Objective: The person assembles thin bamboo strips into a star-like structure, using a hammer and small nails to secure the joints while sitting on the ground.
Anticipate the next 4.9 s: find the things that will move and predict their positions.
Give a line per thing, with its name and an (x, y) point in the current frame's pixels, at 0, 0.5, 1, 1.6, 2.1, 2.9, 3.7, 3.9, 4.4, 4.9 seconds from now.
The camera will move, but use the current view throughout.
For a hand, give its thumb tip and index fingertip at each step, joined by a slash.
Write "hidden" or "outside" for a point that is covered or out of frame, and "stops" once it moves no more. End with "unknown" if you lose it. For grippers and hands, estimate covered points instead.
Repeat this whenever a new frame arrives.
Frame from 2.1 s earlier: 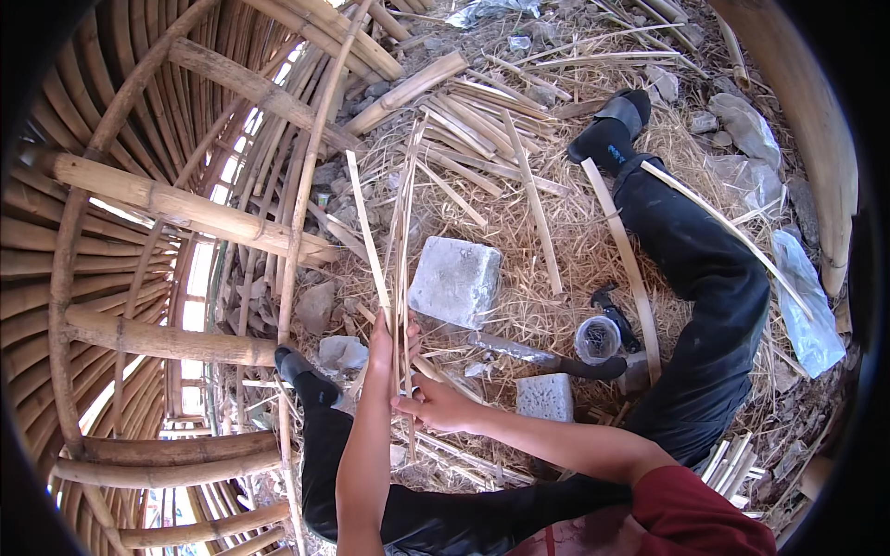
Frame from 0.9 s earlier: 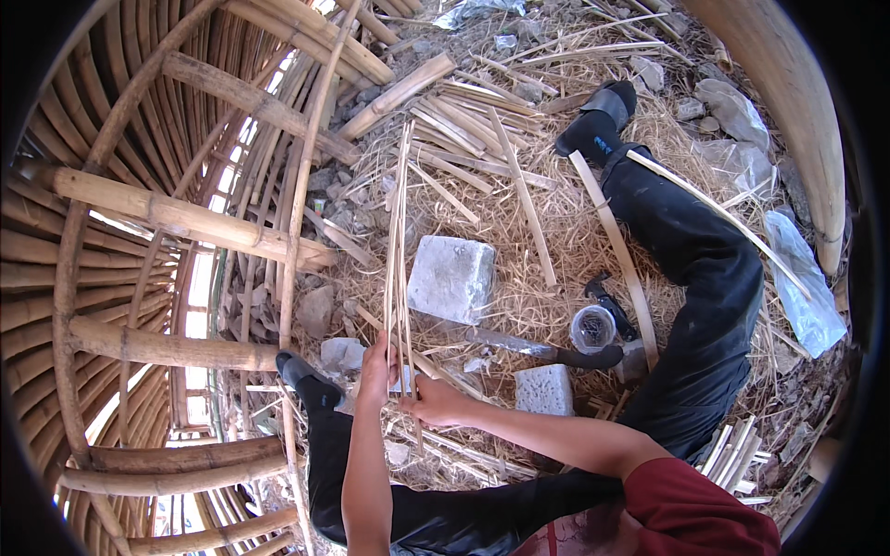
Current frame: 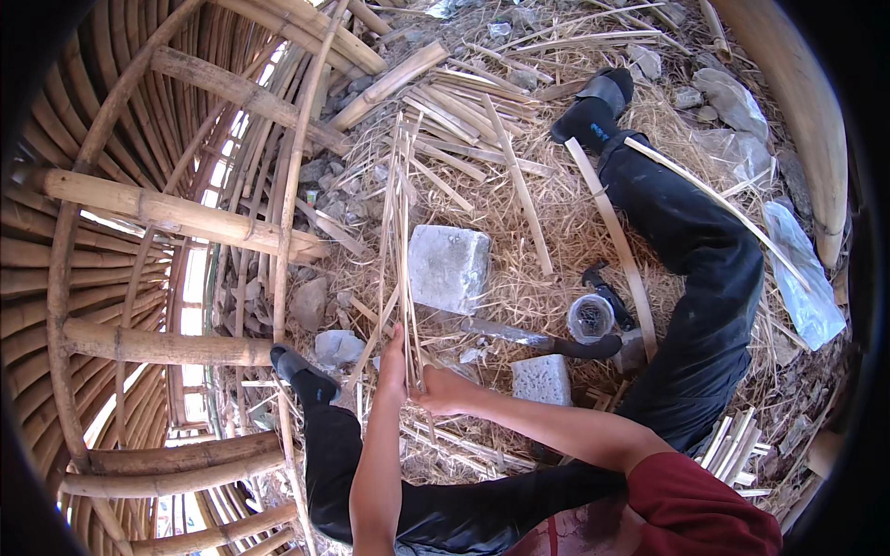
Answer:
star-shaped bamboo strip frame: (402, 250) (407, 251) (416, 248) (434, 247) (430, 259) (443, 227) (439, 225) (442, 217) stops
short flat bamboo strip: (405, 257) (410, 258) (428, 260) (470, 265) (472, 275) (477, 241) (474, 241) (481, 253) stops
left hand: (395, 324)/(417, 339) (397, 321)/(402, 339) (420, 321)/(436, 332) (464, 320)/(482, 335) (463, 323)/(485, 326) (501, 319)/(486, 318) (494, 318)/(491, 315) (458, 272)/(456, 279) (477, 267)/(478, 287) (478, 269)/(476, 286)
right hand: (411, 396)/(433, 389) (414, 392)/(432, 388) (433, 391)/(444, 387) (489, 326)/(501, 327) (471, 277)/(473, 285) (477, 259)/(479, 265) (480, 255)/(484, 265) (475, 260)/(480, 267) (477, 261)/(478, 269) (482, 258)/(485, 262)

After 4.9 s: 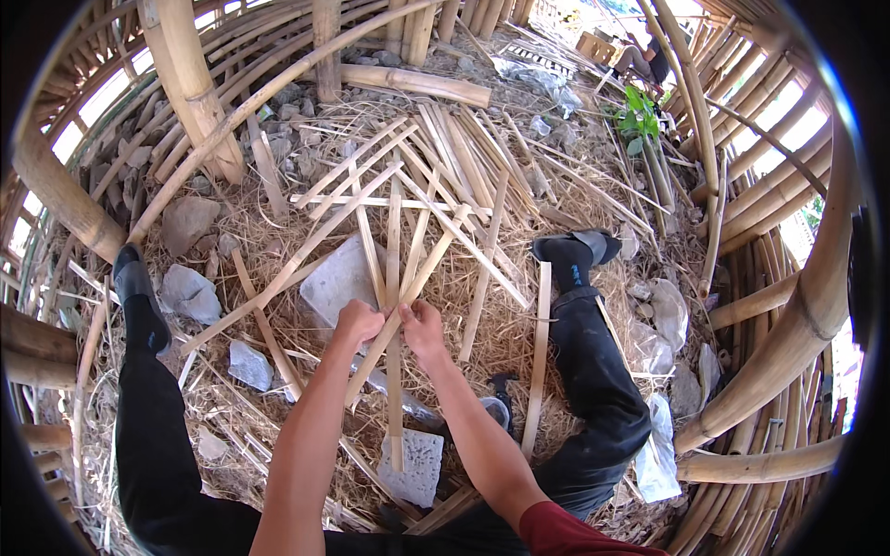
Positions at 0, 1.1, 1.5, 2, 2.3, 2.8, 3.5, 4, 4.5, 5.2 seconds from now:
star-shaped bamboo strip frame: (394, 243) (394, 246) (392, 239) (382, 253) (388, 264) (389, 262) (388, 261) (384, 258) (388, 257) (364, 258)
short flat bamboo strip: (407, 300) (403, 301) (401, 294) (390, 309) (394, 321) (398, 319) (397, 319) (395, 315) (397, 314) (385, 315)
left hand: (390, 311)/(375, 325) (381, 315)/(374, 319) (382, 319)/(373, 321) (375, 336)/(367, 338) (379, 341)/(376, 342) (383, 342)/(377, 349) (377, 343)/(377, 357) (372, 342)/(369, 351) (374, 343)/(368, 347) (358, 356)/(357, 359)
right hand: (402, 305)/(400, 309) (397, 373)/(408, 366) (374, 397)/(395, 381) (362, 418)/(381, 403) (367, 418)/(387, 405) (370, 407)/(387, 396) (360, 395)/(371, 388) (362, 388)/(366, 386) (362, 387)/(367, 388) (343, 406)/(349, 404)

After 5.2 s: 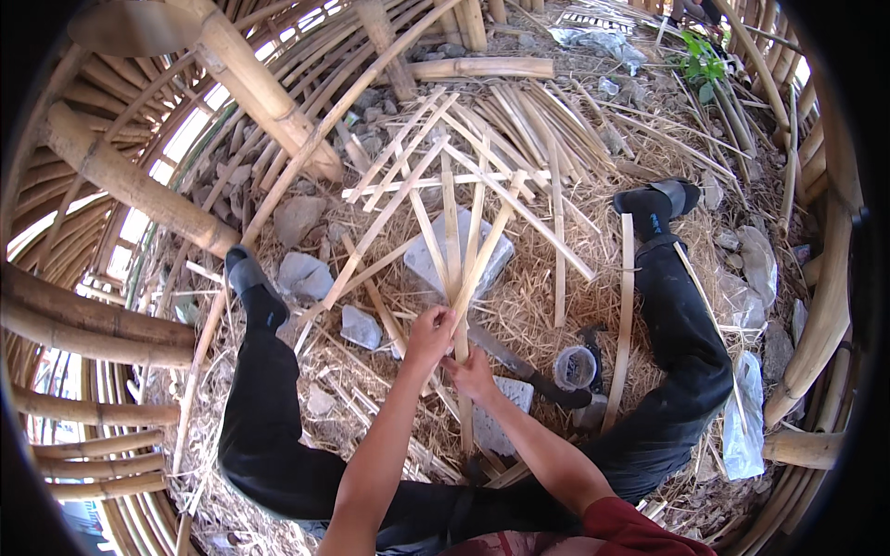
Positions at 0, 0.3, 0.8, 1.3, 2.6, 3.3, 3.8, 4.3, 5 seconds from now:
star-shaped bamboo strip frame: (452, 225) (440, 228) (445, 234) (448, 241) (445, 230) (430, 215) (449, 176) (422, 40) (407, 46)
short flat bamboo strip: (476, 274) (461, 271) (470, 280) (469, 280) (473, 278) (461, 256) (471, 210) (468, 145) (441, 168)
left hand: (452, 311)/(453, 316) (448, 298)/(448, 298) (459, 302)/(461, 304) (460, 304)/(464, 317) (469, 307)/(479, 314) (449, 258)/(483, 274) (466, 236)/(514, 267) (472, 241)/(507, 266) (447, 273)/(473, 295)
right hand: (439, 359)/(445, 358) (439, 343)/(445, 341) (463, 343)/(475, 343) (600, 314)/(607, 313) (604, 342)/(620, 335) (609, 331)/(625, 322) (605, 337)/(620, 328) (601, 337)/(617, 326) (571, 153)/(581, 150)

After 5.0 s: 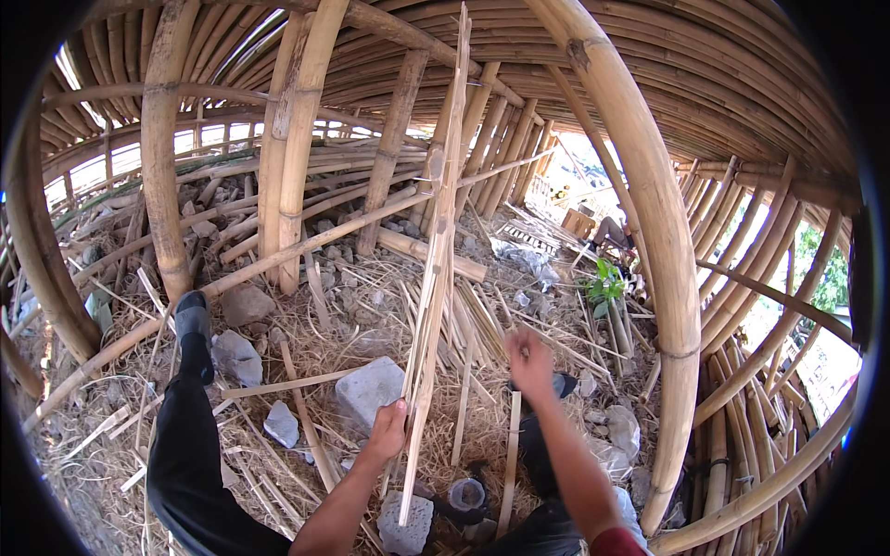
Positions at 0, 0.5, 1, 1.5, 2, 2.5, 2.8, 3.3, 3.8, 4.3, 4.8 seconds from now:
star-shaped bamboo strip frame: (442, 236) (484, 219) (477, 233) (488, 239) (506, 255) (502, 256) (502, 251) (479, 252) (484, 254) (454, 258) (439, 268)
short flat bamboo strip: (424, 327) (445, 315) (450, 330) (456, 335) (466, 332) (463, 327) (461, 322) (458, 311) (468, 319) (447, 326) (438, 334)
left hand: (404, 399)/(415, 421) (398, 405)/(405, 435) (413, 417)/(420, 439) (424, 425)/(429, 449) (434, 425)/(436, 441) (428, 417)/(425, 425) (428, 408)/(424, 419) (440, 399)/(431, 416) (450, 391)/(443, 409) (441, 386)/(447, 406) (433, 387)/(439, 409)
right hand: (514, 341)/(519, 340) (504, 136)/(473, 149) (494, 151)/(470, 157) (499, 160)/(482, 167) (519, 175)/(494, 180) (536, 209)/(505, 209) (511, 293)/(489, 302) (466, 365)/(447, 370) (461, 386)/(451, 394) (454, 386)/(447, 401) (451, 392)/(449, 403)

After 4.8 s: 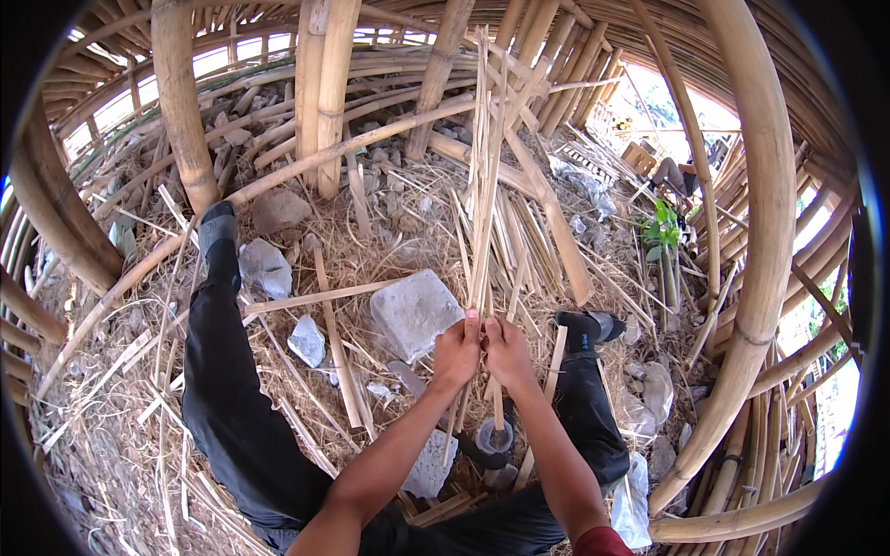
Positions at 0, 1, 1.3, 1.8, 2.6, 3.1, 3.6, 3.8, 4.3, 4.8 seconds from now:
star-shaped bamboo strip frame: (494, 174) (521, 201) (490, 186) (468, 171) (460, 279) (450, 285) stops
short flat bamboo strip: (485, 250) (525, 334) (492, 353) (544, 375) (481, 318) (442, 314) (447, 313) stops
left hand: (473, 311)/(476, 336) (486, 302)/(493, 347) (462, 289)/(481, 327) (429, 290)/(416, 312) (428, 365)/(415, 384) (416, 375)/(411, 392) (420, 361)/(416, 380) (422, 360)/(421, 380) (429, 359)/(430, 379) (432, 364)/(428, 380)
right hand: (492, 319)/(488, 331) (515, 342)/(512, 356) (485, 396)/(495, 400) (539, 408)/(532, 412) (477, 340)/(477, 338) (443, 316)/(445, 318) stops

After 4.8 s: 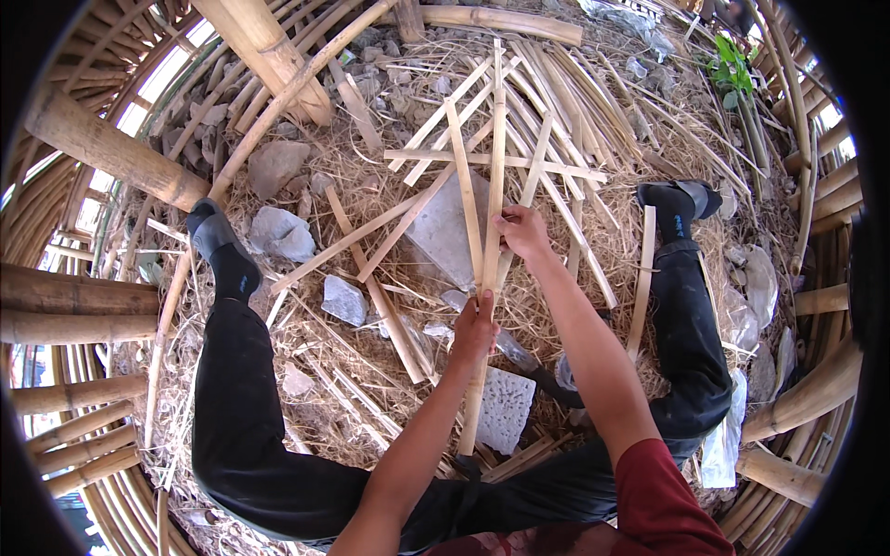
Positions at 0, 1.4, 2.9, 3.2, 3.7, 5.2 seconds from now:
star-shaped bamboo strip frame: (496, 181) (494, 183) (489, 139) (489, 233) (418, 286) (435, 275)
short flat bamboo strip: (495, 208) (492, 214) (454, 168) (461, 270) (386, 324) hidden
left hand: (490, 290)/(493, 305) (487, 292)/(491, 309) (399, 311)/(402, 313) (396, 388)/(396, 389) (344, 415)/(343, 420) (455, 271)/(435, 273)
right hand: (495, 217)/(500, 217) (489, 237)/(500, 224) (659, 176)/(640, 164) (580, 223)/(580, 229) (502, 288)/(526, 296) (481, 216)/(465, 219)

